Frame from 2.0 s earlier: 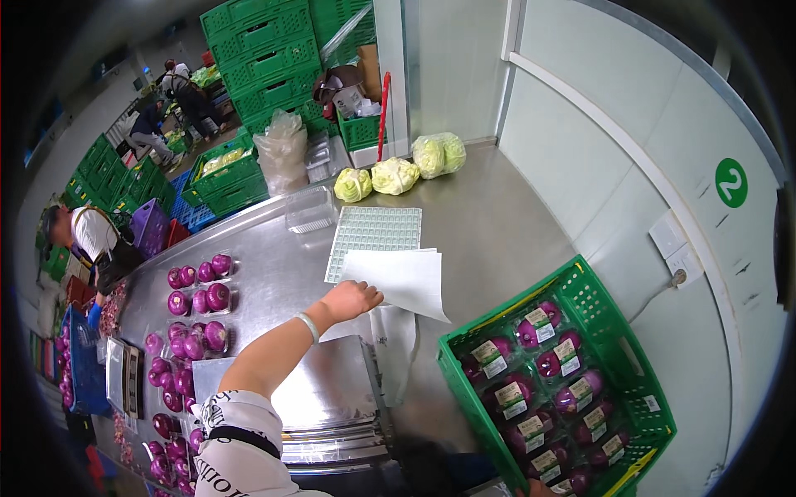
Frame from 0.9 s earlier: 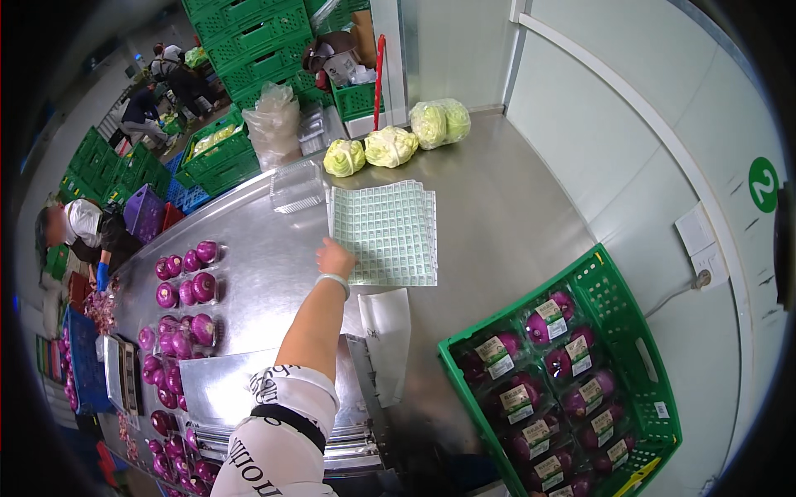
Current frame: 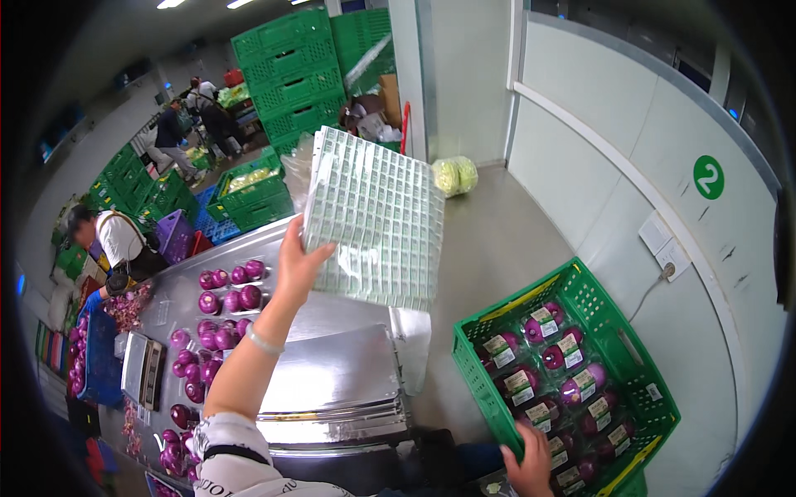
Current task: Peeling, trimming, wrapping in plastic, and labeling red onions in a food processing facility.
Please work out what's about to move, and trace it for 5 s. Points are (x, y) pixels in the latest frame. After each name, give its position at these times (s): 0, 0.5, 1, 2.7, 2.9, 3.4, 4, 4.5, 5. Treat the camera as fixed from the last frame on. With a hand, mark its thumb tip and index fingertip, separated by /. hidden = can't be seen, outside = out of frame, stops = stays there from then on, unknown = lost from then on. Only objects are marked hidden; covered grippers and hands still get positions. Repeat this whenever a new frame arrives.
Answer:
stack of green label sheets with white backs: (376, 220) (273, 325) (306, 347) outside outside outside outside outside outside
left hand: (331, 249)/(314, 218) (244, 390)/(220, 360) (269, 374)/(267, 360) outside outside outside outside outside outside
right hand: (509, 446)/(520, 425) (362, 361)/(362, 344) (354, 362)/(360, 339) outside outside outside outside outside outside

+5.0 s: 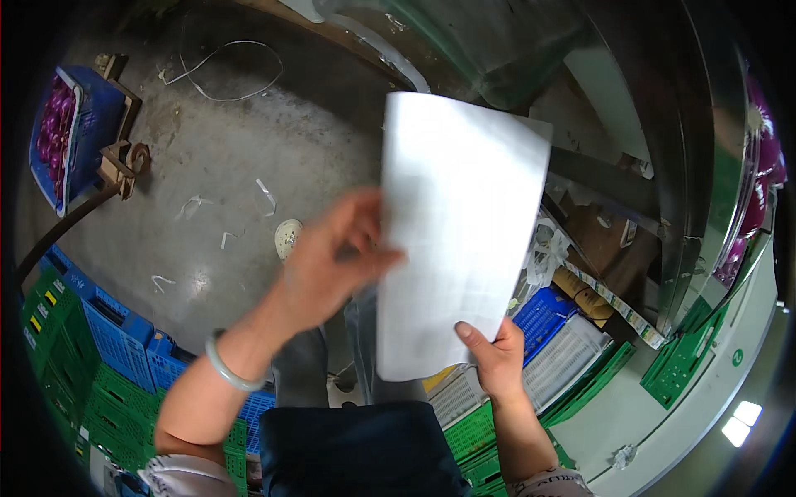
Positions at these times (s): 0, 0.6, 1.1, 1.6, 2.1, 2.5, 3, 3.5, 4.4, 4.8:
stack of green label sheets with white backs: (454, 230) (439, 271) (452, 186) (476, 153) (474, 175) (473, 195) (476, 204) (463, 202) (428, 374) (413, 300)
clear plastic bag with white seal strip: hidden hidden hidden (534, 109) (430, 133) stops
clear bag of labels with black handwriting: hidden hidden hidden hidden hidden hidden (350, 1) (217, 149) (424, 110) (452, 114)
left hand: (398, 263)/(392, 207) outside (479, 41)/(503, 27) (553, 210)/(585, 174) outside outside outside (184, 291)/(146, 260) (367, 139)/(350, 102) (432, 84)/(439, 76)
right hand: (460, 328)/(458, 312) (437, 354)/(435, 344) (461, 261)/(457, 240) (492, 250)/(492, 224) unknown

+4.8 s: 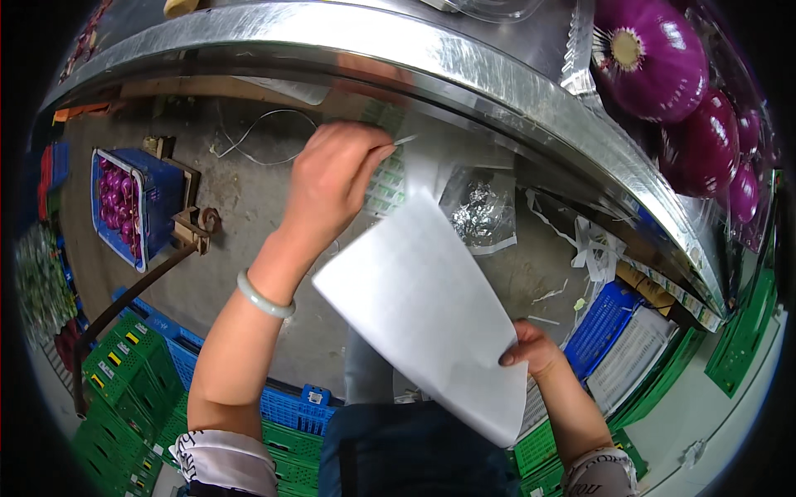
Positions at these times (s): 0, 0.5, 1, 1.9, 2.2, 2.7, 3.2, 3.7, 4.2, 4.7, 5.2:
stack of green label sheets with white backs: (425, 311) (445, 276) (447, 181) (478, 180) (465, 145) (456, 129) (386, 161) stops
clear bag of labels with black handwriting: (400, 168) (416, 137) (429, 158) (455, 132) (447, 125) (459, 99) (446, 134) stops
left hand: (383, 147)/(383, 142) (394, 205)/(399, 193) (399, 205)/(411, 186) (444, 248)/(439, 233) (453, 265)/(450, 252) (445, 228)/(443, 207) (341, 250)/(343, 241) (303, 295)/(301, 291) (303, 284)/(305, 280) (315, 258)/(320, 253) (211, 245)/(299, 215)
right hand: (504, 364)/(480, 340) (465, 342)/(459, 317) (478, 152)/(479, 130) (499, 264)/(504, 236) (499, 200)/(501, 181) (505, 190)/(507, 173) outside/(240, 465) (272, 9)/outside outside (451, 25)/(429, 17) (511, 249)/(507, 237)

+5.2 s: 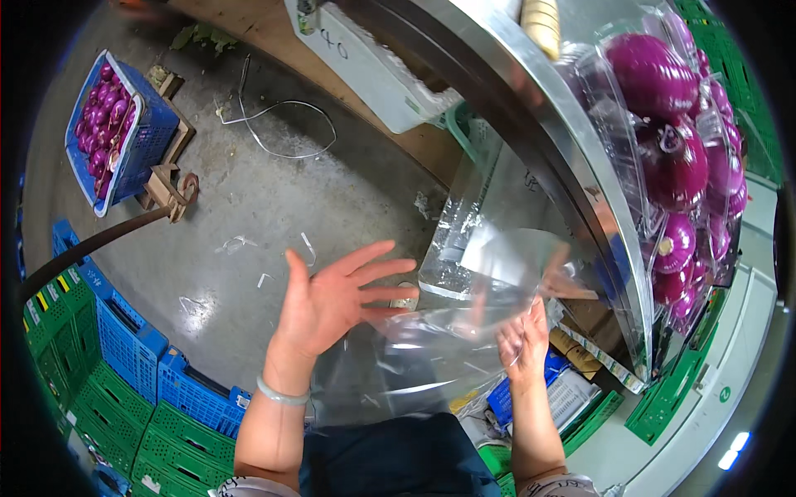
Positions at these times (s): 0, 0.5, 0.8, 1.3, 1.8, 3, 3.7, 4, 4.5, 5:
empty transparent plastic bag: (448, 329) (400, 308) (393, 285) hidden hidden hidden hidden hidden hidden hidden
single sheet of green labels: hidden hidden hidden hidden hidden outside outside outside (630, 489) (659, 457)
left hand: (290, 242)/(394, 242) (350, 317)/(357, 291) (262, 226)/(267, 223) (311, 346)/(314, 348) (411, 397)/(393, 400) (594, 426)/(595, 420) (581, 464)/(582, 461) outside (643, 471)/(641, 470) (663, 450)/(667, 442)
right hand: (533, 310)/(527, 301) (467, 346)/(461, 306) (509, 233)/(483, 231) (443, 100)/(448, 104) (471, 444)/(478, 434) outside outside outside (630, 494)/(639, 493) (665, 454)/(666, 453)

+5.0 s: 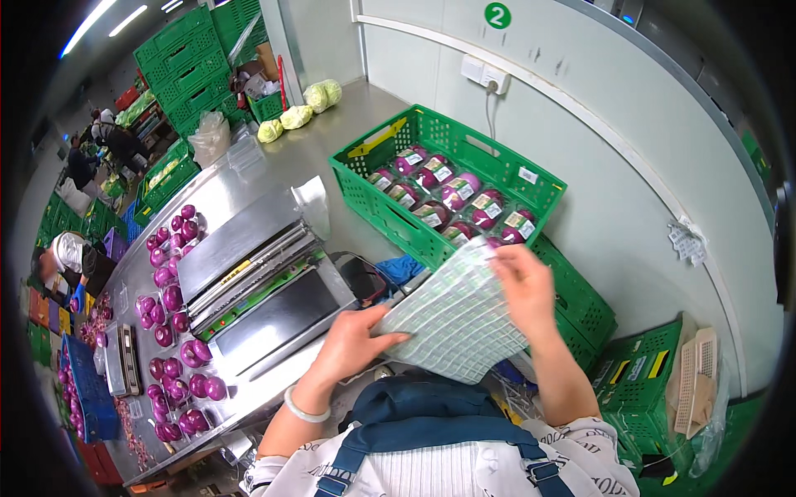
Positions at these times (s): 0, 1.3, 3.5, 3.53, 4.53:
single sheet of green labels: (458, 313) (368, 221) (332, 246) (333, 244) (321, 224)
left hand: (403, 335)/(396, 320) (353, 222)/(352, 215) (333, 230)/(328, 210) (332, 228)/(328, 210) (322, 212)/(319, 201)
right hand: (493, 263)/(494, 258) (368, 229)/(371, 218) (355, 238)/(354, 224) (354, 235)/(353, 221) (345, 215)/(343, 200)

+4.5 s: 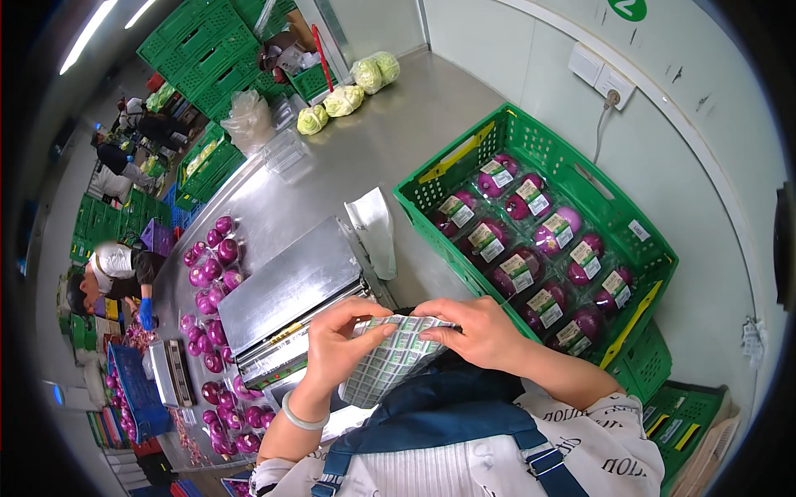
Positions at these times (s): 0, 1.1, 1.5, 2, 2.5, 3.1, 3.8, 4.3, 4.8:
single sheet of green labels: (392, 354) (383, 349) (390, 332) (391, 317) (390, 317) (386, 332) (414, 332) (414, 340) (406, 356)
small green sticker: hidden hidden (434, 215) (471, 204) hidden hidden hidden hidden hidden
left hand: (392, 333)/(386, 314) (382, 310)/(383, 312) (353, 297)/(360, 305) (359, 292)/(363, 301) (358, 285)/(364, 292) (380, 301)/(376, 288) (393, 334)/(390, 326) (398, 334)/(391, 330) (386, 330)/(381, 331)
right hand: (424, 340)/(421, 315) (407, 307)/(401, 291) (438, 226)/(440, 221) (472, 207)/(483, 201) (460, 240)/(466, 225) (402, 305)/(404, 289) (427, 330)/(428, 312) (434, 334)/(430, 315) (445, 338)/(444, 324)

